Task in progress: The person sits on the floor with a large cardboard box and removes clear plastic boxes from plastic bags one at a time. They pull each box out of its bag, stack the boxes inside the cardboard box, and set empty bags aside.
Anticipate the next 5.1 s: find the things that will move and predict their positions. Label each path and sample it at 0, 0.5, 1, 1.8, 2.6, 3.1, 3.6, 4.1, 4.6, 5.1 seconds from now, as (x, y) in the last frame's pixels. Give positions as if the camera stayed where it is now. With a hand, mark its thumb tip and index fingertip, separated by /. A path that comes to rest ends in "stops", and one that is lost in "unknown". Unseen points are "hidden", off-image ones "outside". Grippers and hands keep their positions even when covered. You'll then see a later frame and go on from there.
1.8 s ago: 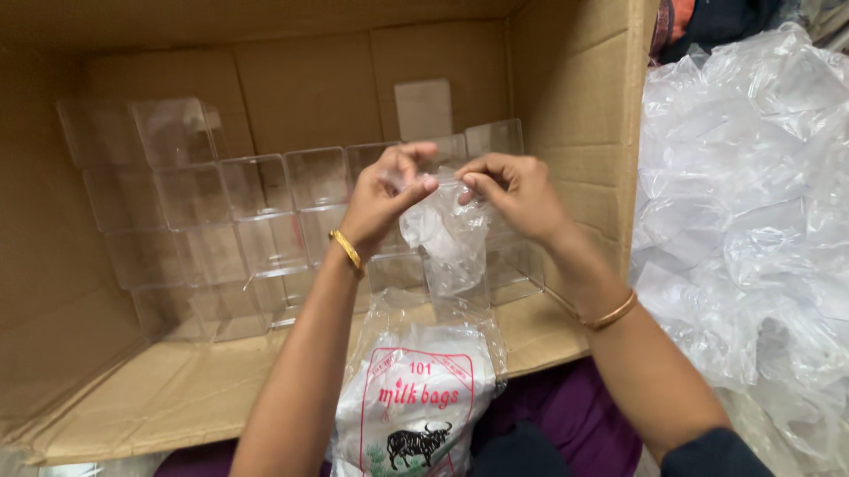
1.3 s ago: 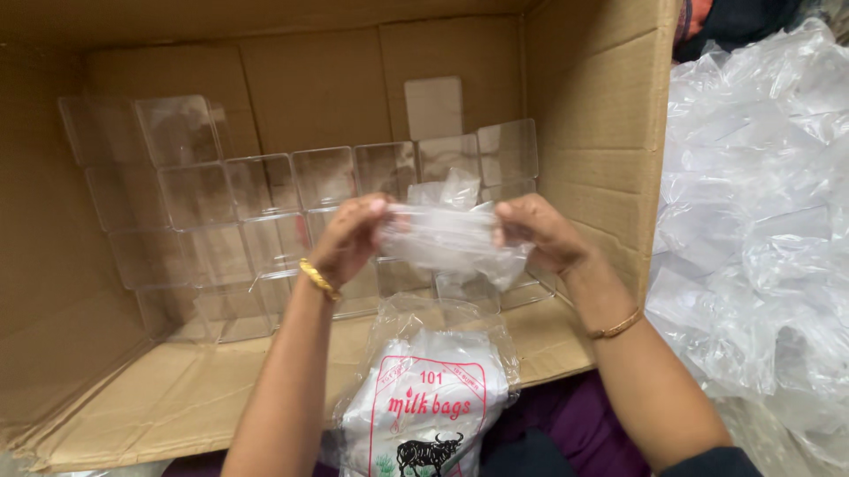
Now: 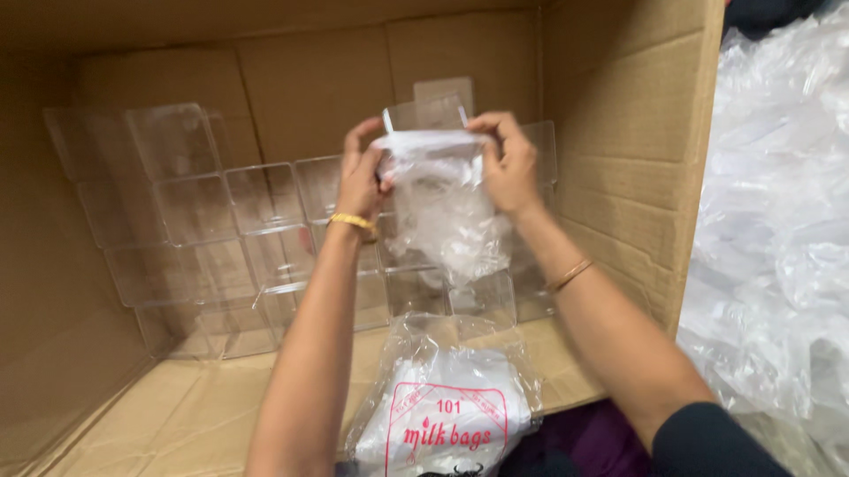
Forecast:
thin clear plastic bag: (444, 209) (463, 224) (467, 225) (799, 173) (759, 159) stops
clear square plastic box: (428, 139) (461, 183) (479, 252) (826, 169) (760, 158) stops
thin clear plastic bag: hidden hidden hidden (439, 213) (507, 218) (497, 231) (455, 273) (455, 362) (442, 358) (447, 348)
left hand: (380, 145)/(381, 126) (420, 144)/(423, 148) (467, 118)/(474, 132) (474, 252)/(450, 217) (501, 232)/(508, 211) (463, 224)/(443, 214) (420, 243)/(451, 266) (454, 287)/(452, 253) (432, 249)/(433, 227) (413, 234)/(406, 237)
right hand: (484, 140)/(472, 124) (489, 132)/(480, 130) (542, 153)/(474, 163) outside (679, 180)/(634, 144) (569, 204)/(564, 198) (470, 420)/(442, 396) (473, 279)/(455, 244) (473, 266)/(471, 267) (488, 247)/(482, 245)

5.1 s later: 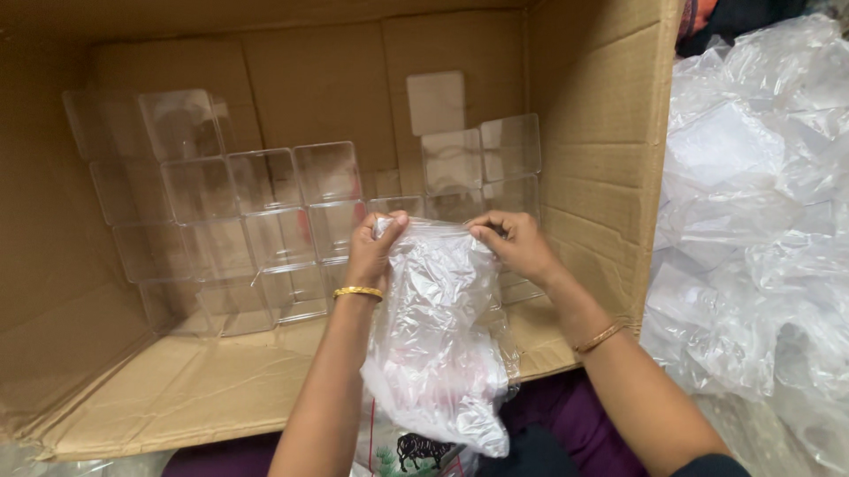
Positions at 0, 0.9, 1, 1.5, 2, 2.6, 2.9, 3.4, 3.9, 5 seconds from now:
thin clear plastic bag: (435, 331) (447, 272) (452, 258) (456, 245) (444, 252) (460, 295) (568, 196) (766, 135) (743, 137) hidden
clear square plastic box: (451, 159) (451, 159) (451, 159) (451, 161) (443, 213) (479, 296) (577, 204) (791, 127) (747, 133) hidden
thin clear plastic bag: hidden hidden hidden hidden hidden hidden (481, 277) (499, 274) (504, 288) (473, 264)
left hand: (403, 220)/(397, 223) (400, 181)/(408, 199) (410, 172)/(410, 186) (420, 144)/(415, 136) (408, 179)/(408, 193) (467, 174)/(458, 191) (462, 202)/(467, 199) (477, 201)/(484, 203) (463, 230)/(474, 233) (438, 220)/(446, 221)
right hand: (473, 232)/(468, 231) (515, 179)/(508, 199) (528, 167)/(522, 177) (492, 159)/(482, 142) (471, 175)/(469, 171) (488, 196)/(451, 226) (677, 187)/(625, 165) (766, 172)/(826, 160) (656, 212)/(700, 157) (481, 227)/(475, 227)

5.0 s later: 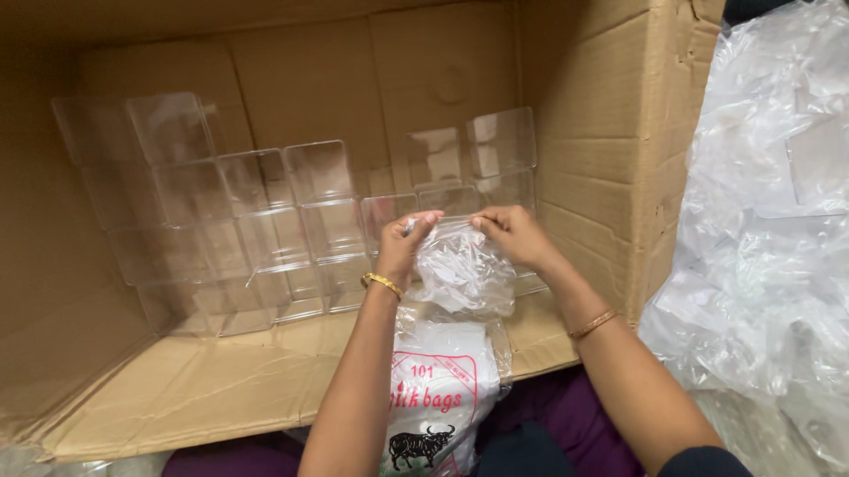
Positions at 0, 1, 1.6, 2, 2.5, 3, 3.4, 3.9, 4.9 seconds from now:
thin clear plastic bag: (462, 265) (506, 200) (476, 235) (459, 248) (459, 243) (749, 145) outside outside hidden
clear square plastic box: (501, 142) (496, 150) (470, 194) (452, 220) (459, 246) (665, 135) (732, 146) (839, 162) hidden
thin clear plastic bag: hidden hidden hidden hidden hidden (462, 294) (469, 279) (464, 274) (417, 295)
left hand: (432, 217)/(440, 217) (466, 147)/(463, 164) (430, 161)/(435, 161) (420, 183)/(416, 183) (426, 162)/(428, 186) (445, 215)/(449, 208) (439, 210)/(456, 203) (435, 193)/(458, 196) (366, 247)/(368, 267)
right hand: (476, 223)/(470, 223) (519, 122)/(509, 112) (500, 152)/(495, 145) (478, 169)/(471, 169) (478, 169)/(453, 176) (753, 154)/(721, 125) (742, 96)/(785, 66) (455, 239)/(443, 215) (443, 261)/(433, 266)

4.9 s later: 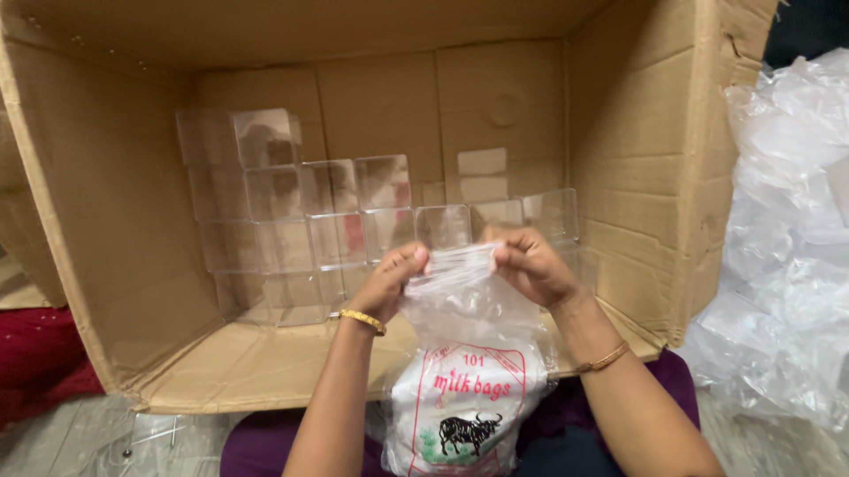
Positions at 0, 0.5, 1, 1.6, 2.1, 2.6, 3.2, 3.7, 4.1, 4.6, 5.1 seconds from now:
thin clear plastic bag: (467, 291) (409, 225) (411, 240) (459, 253) (423, 267) (497, 342) (780, 191) (767, 186) (767, 201) hidden hidden
clear square plastic box: (383, 182) (389, 186) (393, 190) (447, 221) (426, 287) (495, 361) (763, 213) (765, 204) (764, 201) hidden hidden
thin clear plastic bag: hidden hidden hidden hidden hidden (441, 263) (487, 311) (484, 308) (492, 300) (430, 267) (444, 271)
left hand: (422, 248)/(421, 266) (350, 180)/(346, 190) (355, 177)/(361, 167) (412, 196)/(415, 199) (434, 166)/(440, 173) (566, 235)/(568, 241) (530, 276)/(537, 278) (525, 273)/(522, 255) (517, 257)/(524, 247) (429, 211)/(440, 202) (443, 230)/(440, 222)
right hand: (496, 259)/(484, 265) (450, 165)/(449, 160) (424, 165)/(413, 148) (471, 186)/(463, 195) (439, 224)/(415, 225) (520, 293)/(495, 292) (741, 231)/(764, 211) (711, 224)/(739, 217) (747, 190)/(783, 187) (479, 215)/(471, 191) (463, 237)/(456, 232)

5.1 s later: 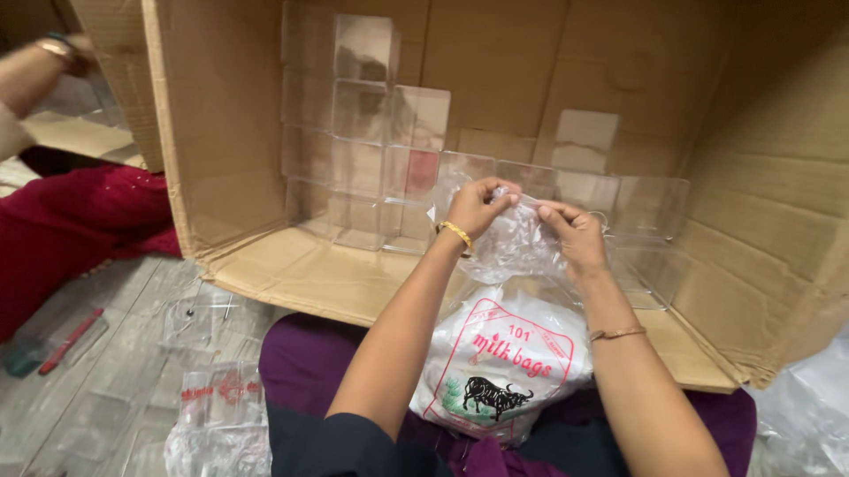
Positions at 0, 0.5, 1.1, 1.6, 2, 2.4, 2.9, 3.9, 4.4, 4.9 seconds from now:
thin clear plastic bag: (507, 238) (495, 238) (523, 236) (503, 215) (506, 228) (474, 213) (488, 227) outside hidden hidden
clear square plastic box: (524, 183) (524, 183) (524, 183) (524, 183) (517, 196) (483, 170) (482, 176) outside hidden hidden
left hand: (518, 196)/(517, 186) (521, 204)/(523, 209) (484, 204)/(468, 212) (486, 173)/(499, 159) (489, 175)/(492, 166) (459, 145)/(466, 148) (457, 146)/(456, 145) (458, 215)/(467, 219) (465, 230)/(471, 236) (468, 235)/(473, 240)
right hand: (538, 208)/(531, 201) (554, 203)/(539, 197) (610, 203)/(597, 214) (546, 184)/(547, 168) (560, 191)/(553, 177) (525, 147)/(516, 151) (517, 143)/(496, 156) outside (790, 194)/(813, 171) (558, 270)/(580, 240)

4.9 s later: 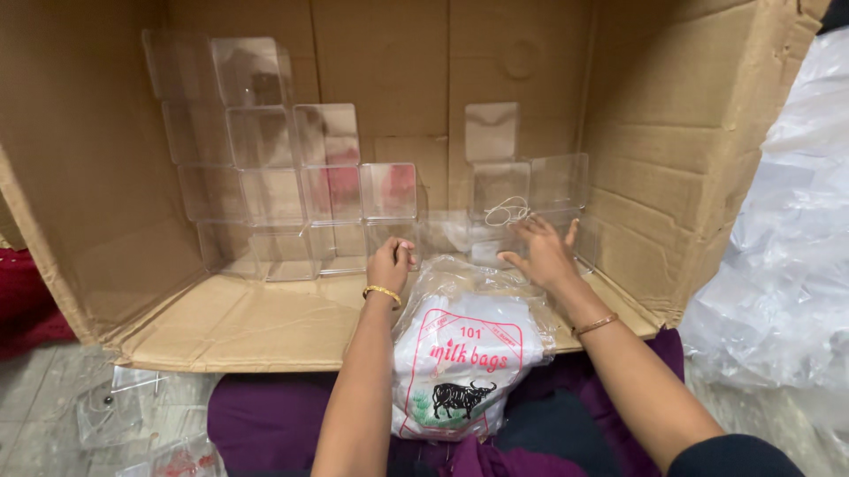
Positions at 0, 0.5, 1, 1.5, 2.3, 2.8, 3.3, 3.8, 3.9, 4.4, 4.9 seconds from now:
clear square plastic box: (285, 252) (285, 252) (285, 252) (285, 252) (291, 254) (297, 260) (350, 236) (397, 257) stops
clear square plastic box: (389, 191) (389, 191) (389, 191) (389, 191) (389, 191) (408, 189) (422, 221) (453, 241) stops
left hand: (406, 241)/(412, 244) (436, 262)/(433, 242) (435, 265)/(438, 246) (363, 245)/(362, 227) (285, 257)/(253, 236) (299, 248)/(257, 239) (338, 229)/(316, 210) (391, 261)/(369, 229) (392, 262)/(372, 228) (291, 251)/(261, 212) (291, 264)/(265, 230)
right hand: (497, 256)/(510, 223) (503, 222)/(506, 198) (510, 191)/(510, 192) (348, 273)/(332, 257) (333, 249)/(326, 239) (391, 194)/(395, 145) (431, 221)/(428, 177) (464, 255)/(447, 219) (465, 253)/(448, 219) (462, 167)/(468, 135) (502, 154)/(504, 88)

